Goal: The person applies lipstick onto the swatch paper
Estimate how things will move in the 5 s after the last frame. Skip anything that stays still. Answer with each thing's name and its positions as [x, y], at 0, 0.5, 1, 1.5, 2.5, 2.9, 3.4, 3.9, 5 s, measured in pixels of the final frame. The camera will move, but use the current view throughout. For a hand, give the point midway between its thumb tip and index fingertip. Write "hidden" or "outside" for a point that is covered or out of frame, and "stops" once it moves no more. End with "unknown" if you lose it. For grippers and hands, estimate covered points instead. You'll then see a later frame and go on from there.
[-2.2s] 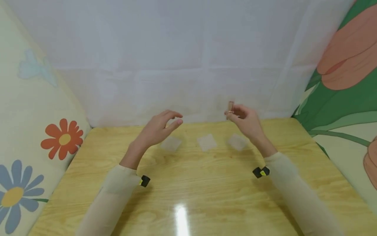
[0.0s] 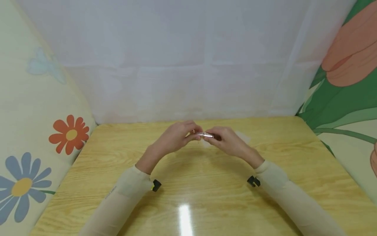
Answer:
red lipstick in a metallic tube: [208, 136] [209, 135] [213, 131] [215, 128] [218, 124] [219, 123] [218, 124] [216, 125] [211, 132]
clear lipstick cap: [199, 134] [196, 134] [190, 128] [176, 120] [160, 124] stops
left hand: [189, 136] [187, 136] [180, 128] [167, 121] [149, 123] [149, 124] [149, 116] [177, 116] [196, 131]
right hand: [192, 138] [193, 138] [198, 134] [201, 130] [204, 125] [204, 125] [204, 125] [201, 127] [198, 136]

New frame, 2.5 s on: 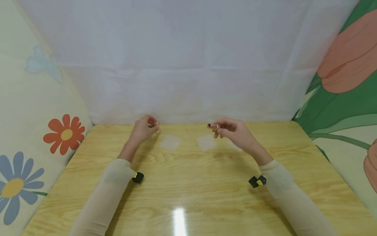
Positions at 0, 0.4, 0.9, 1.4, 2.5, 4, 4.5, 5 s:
red lipstick in a metallic tube: [216, 127] [216, 126] [216, 127] [214, 128] [208, 135] [206, 131] [205, 127] [210, 124]
left hand: [146, 124] [146, 125] [147, 117] [175, 118] [194, 133] [191, 130] [190, 127] [182, 120]
right hand: [202, 127] [202, 127] [201, 127] [199, 129] [195, 138] [196, 133] [197, 128] [201, 124]

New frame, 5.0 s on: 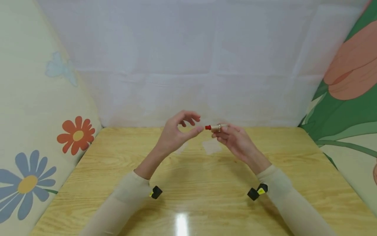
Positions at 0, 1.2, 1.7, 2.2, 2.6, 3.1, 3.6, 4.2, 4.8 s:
red lipstick in a metallic tube: [216, 127] [203, 120] [190, 123] [186, 130] [180, 133] [176, 134] [174, 136] stops
left hand: [188, 123] [169, 143] [165, 144] [163, 142] [163, 145] stops
right hand: [207, 127] [192, 118] [178, 121] [174, 128] [169, 131] [163, 135] [162, 136] [161, 137] [163, 140]

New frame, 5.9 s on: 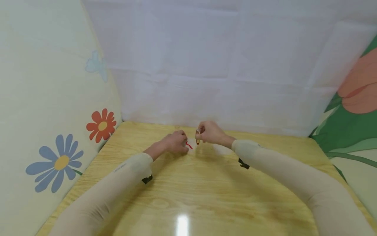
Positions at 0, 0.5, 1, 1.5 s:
red lipstick in a metallic tube: [198, 137] [209, 132] [219, 130] [224, 133]
left hand: [175, 145] [185, 140] [200, 142] [206, 146]
right hand: [185, 136] [197, 129] [206, 127] [211, 130]

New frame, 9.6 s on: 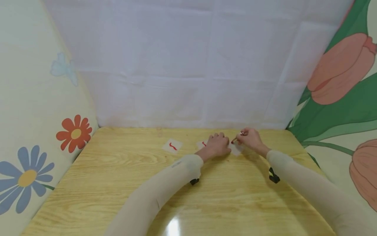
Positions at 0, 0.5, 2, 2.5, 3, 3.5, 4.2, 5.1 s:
red lipstick in a metallic tube: [237, 138] [238, 140] [247, 146] [251, 137] [252, 123] [242, 119] [223, 123] [222, 123]
left hand: [216, 146] [216, 146] [216, 146] [217, 143] [217, 136] [215, 126] [208, 123] [208, 121]
right hand: [226, 136] [226, 139] [235, 144] [239, 133] [242, 121] [231, 118] [213, 122] [212, 123]

